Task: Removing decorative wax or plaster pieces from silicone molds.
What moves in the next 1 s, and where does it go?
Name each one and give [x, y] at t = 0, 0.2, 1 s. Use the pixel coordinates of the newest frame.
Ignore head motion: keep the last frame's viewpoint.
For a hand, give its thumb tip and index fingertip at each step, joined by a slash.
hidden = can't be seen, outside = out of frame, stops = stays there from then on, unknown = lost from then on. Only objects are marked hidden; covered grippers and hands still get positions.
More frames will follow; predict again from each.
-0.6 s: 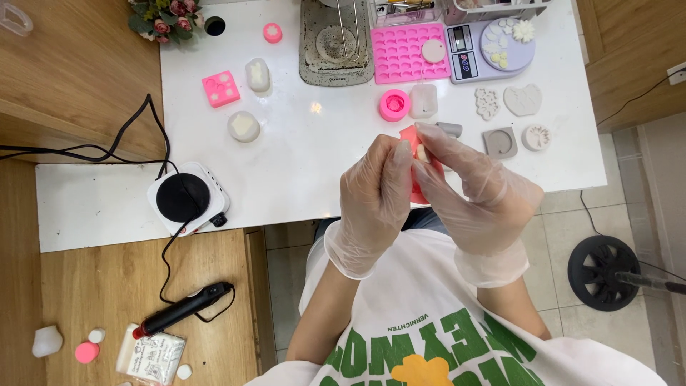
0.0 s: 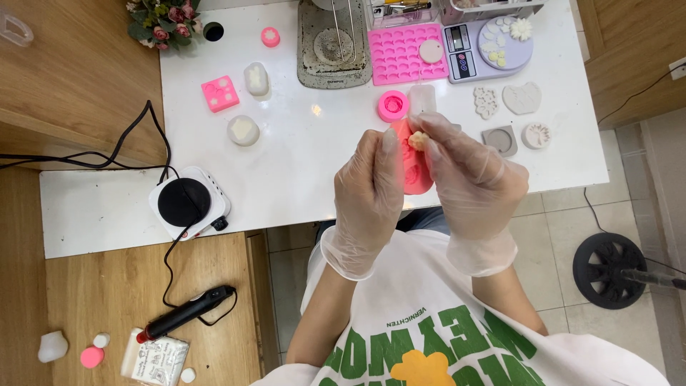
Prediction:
round coral silicone flower mold: [412, 159] [407, 155] [385, 152]
small cream wax flower: [418, 140] [429, 129] [476, 110]
left hand: [395, 139]/[397, 160] [387, 134]/[388, 164] [357, 132]/[370, 160]
right hand: [421, 145]/[430, 133] [442, 131]/[443, 110] [484, 116]/[479, 102]

